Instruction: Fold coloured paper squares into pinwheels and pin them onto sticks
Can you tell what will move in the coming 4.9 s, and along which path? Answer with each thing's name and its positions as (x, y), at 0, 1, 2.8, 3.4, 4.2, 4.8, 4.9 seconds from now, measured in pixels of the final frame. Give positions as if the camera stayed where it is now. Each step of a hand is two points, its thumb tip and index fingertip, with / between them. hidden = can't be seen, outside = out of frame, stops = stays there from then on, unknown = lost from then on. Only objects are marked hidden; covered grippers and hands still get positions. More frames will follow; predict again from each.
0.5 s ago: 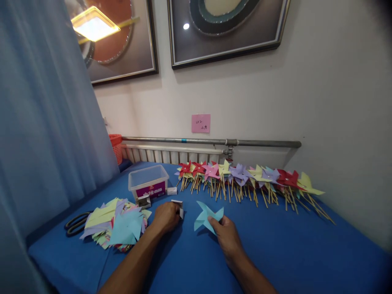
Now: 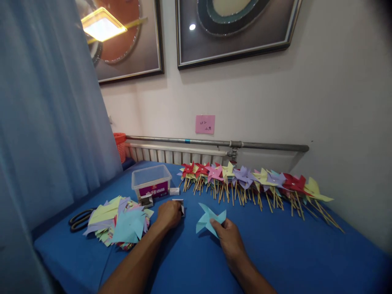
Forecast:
small white pin box: (180, 207) (169, 204) stops
left hand: (177, 212)/(179, 214) (186, 216)/(190, 219) (207, 221)/(208, 224) (206, 219)/(205, 224) (204, 221)/(205, 224) stops

